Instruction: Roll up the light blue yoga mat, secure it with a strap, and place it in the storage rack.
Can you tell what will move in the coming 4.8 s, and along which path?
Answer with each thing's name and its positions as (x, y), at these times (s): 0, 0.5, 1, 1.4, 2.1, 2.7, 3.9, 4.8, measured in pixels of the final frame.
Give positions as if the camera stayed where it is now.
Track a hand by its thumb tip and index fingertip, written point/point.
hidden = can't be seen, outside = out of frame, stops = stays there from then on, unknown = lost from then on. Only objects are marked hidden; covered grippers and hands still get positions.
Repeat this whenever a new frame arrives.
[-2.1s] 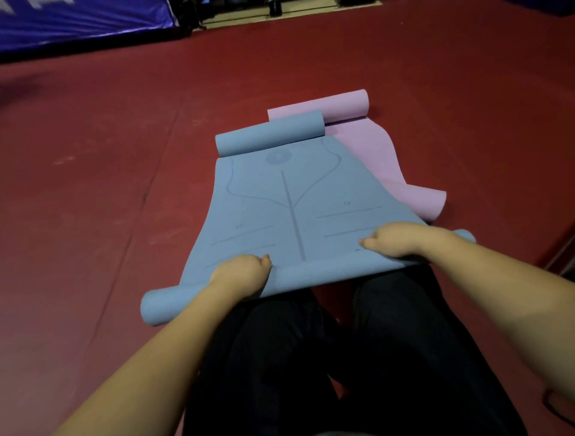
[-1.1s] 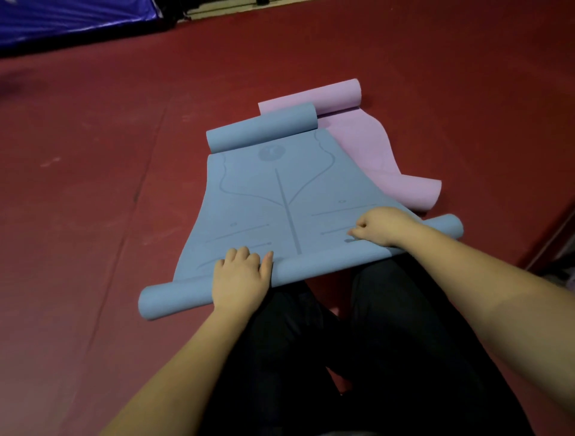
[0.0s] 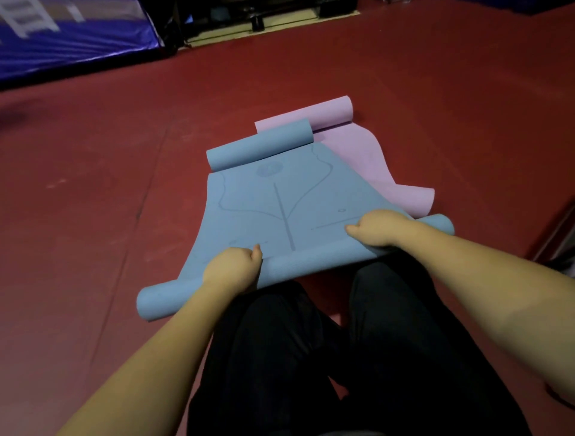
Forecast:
left hand: (255, 244)/(247, 269) (258, 259)/(254, 276) (262, 261)/(252, 272) (250, 242)/(244, 264) (255, 246)/(250, 268) (254, 251)/(252, 265) (259, 237)/(244, 257) (261, 250)/(254, 262)
right hand: (347, 224)/(362, 226) (345, 236)/(353, 241) (343, 241)/(362, 250) (341, 233)/(354, 242) (343, 229)/(355, 227) (342, 221)/(356, 235) (332, 213)/(349, 218) (329, 232)/(352, 239)

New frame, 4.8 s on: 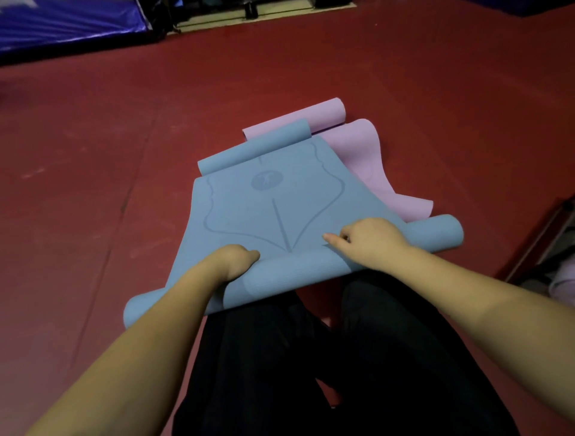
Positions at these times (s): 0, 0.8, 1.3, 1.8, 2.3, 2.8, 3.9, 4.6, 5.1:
left hand: (254, 252)/(246, 264) (256, 252)/(240, 273) (248, 247)/(240, 268) (256, 248)/(255, 256) (249, 239)/(238, 262) (258, 236)/(242, 259) (249, 225)/(241, 249) (251, 247)/(246, 268) (249, 241)/(243, 259)
right hand: (326, 235)/(349, 241) (320, 226)/(341, 230) (328, 237)/(337, 235) (329, 247)/(349, 248) (322, 232)/(344, 240) (324, 221)/(344, 224) (324, 241)/(347, 248) (319, 221)/(339, 227) (322, 230)/(334, 236)

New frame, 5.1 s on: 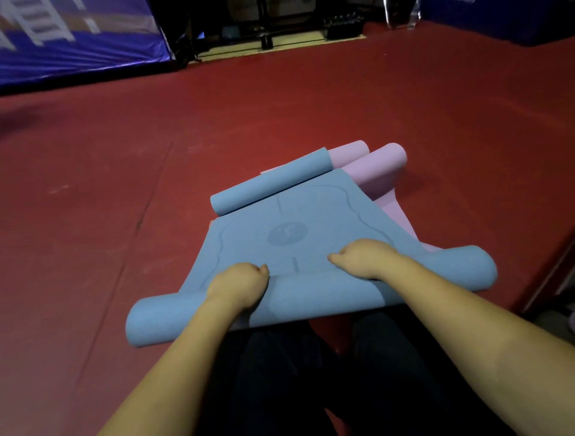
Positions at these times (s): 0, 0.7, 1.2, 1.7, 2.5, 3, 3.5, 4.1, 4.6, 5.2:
light blue yoga mat: (295, 251) (298, 248) (299, 246) (300, 257) (301, 251) (301, 244) (307, 254) (301, 252) (303, 249) (306, 262)
left hand: (261, 263)/(254, 281) (260, 245)/(253, 265) (267, 264)/(258, 276) (269, 260)/(259, 280) (260, 241)/(251, 265) (273, 313)/(265, 263) (285, 310)/(280, 259) (281, 298)/(283, 272) (282, 281)/(271, 261) (285, 313)/(275, 262)
right hand: (332, 254)/(343, 260) (331, 267)/(352, 272) (323, 246)/(342, 248) (330, 255)/(345, 258) (327, 266)/(349, 269) (324, 245)/(344, 246) (335, 237)/(354, 236) (323, 264)/(348, 264) (322, 248)/(344, 248) (328, 243)/(349, 246)

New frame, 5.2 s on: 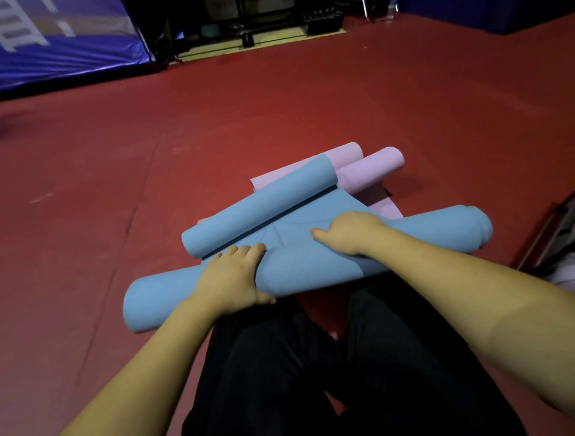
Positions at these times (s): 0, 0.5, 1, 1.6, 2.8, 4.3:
light blue yoga mat: (294, 249) (305, 262) (302, 255) (300, 256) (304, 262) (311, 269)
left hand: (276, 298)/(264, 250) (268, 293)/(268, 256) (271, 268)/(272, 247) (277, 293)/(257, 249) (274, 253)/(268, 247) (273, 291)/(277, 258)
right hand: (313, 229)/(335, 232) (312, 225)/(328, 233) (305, 246)/(333, 251) (304, 233)/(327, 232) (306, 242)/(329, 245) (308, 223)/(318, 230)

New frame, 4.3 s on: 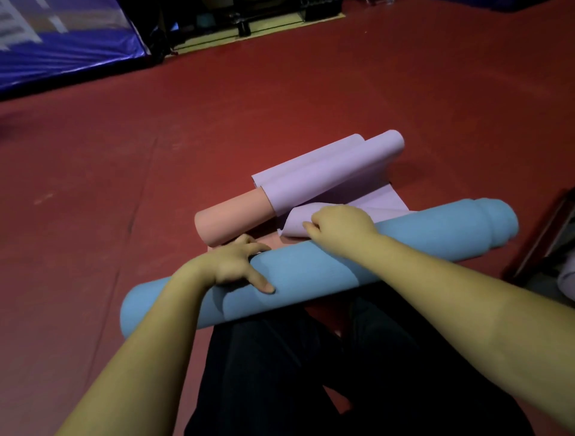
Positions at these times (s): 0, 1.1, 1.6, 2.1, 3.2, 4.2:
light blue yoga mat: (313, 268) (307, 257) (318, 275) (310, 266) (318, 272) (302, 259)
left hand: (274, 293)/(277, 257) (274, 294)/(262, 239) (284, 308)/(277, 252) (279, 273)/(282, 253) (283, 314)/(276, 246) (273, 271)/(254, 246)
right hand: (308, 220)/(319, 227) (297, 220)/(316, 228) (312, 231)/(324, 238) (300, 247)/(328, 250) (308, 233)/(323, 240) (294, 226)/(315, 224)

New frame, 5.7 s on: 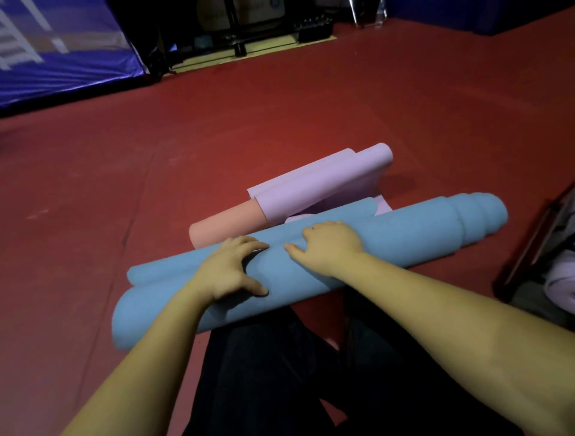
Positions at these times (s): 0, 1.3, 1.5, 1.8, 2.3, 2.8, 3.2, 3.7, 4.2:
light blue yoga mat: (301, 268) (308, 277) (308, 274) (305, 268) (295, 259) (294, 261) (290, 262) (295, 259) (299, 256)
left hand: (268, 291)/(267, 248) (284, 332)/(265, 267) (282, 325)/(266, 261) (278, 303)/(262, 258) (263, 247)/(245, 263) (262, 245)/(233, 242) (257, 232)/(239, 245) (241, 251)/(234, 244) (182, 247)/(193, 242)
right hand: (288, 243)/(310, 237) (301, 241)/(305, 229) (302, 219)/(293, 205) (288, 201)/(287, 198) (284, 197)/(285, 196) (287, 216)/(290, 214) (288, 284)/(297, 244) (275, 243)/(293, 240) (276, 242)/(293, 233)

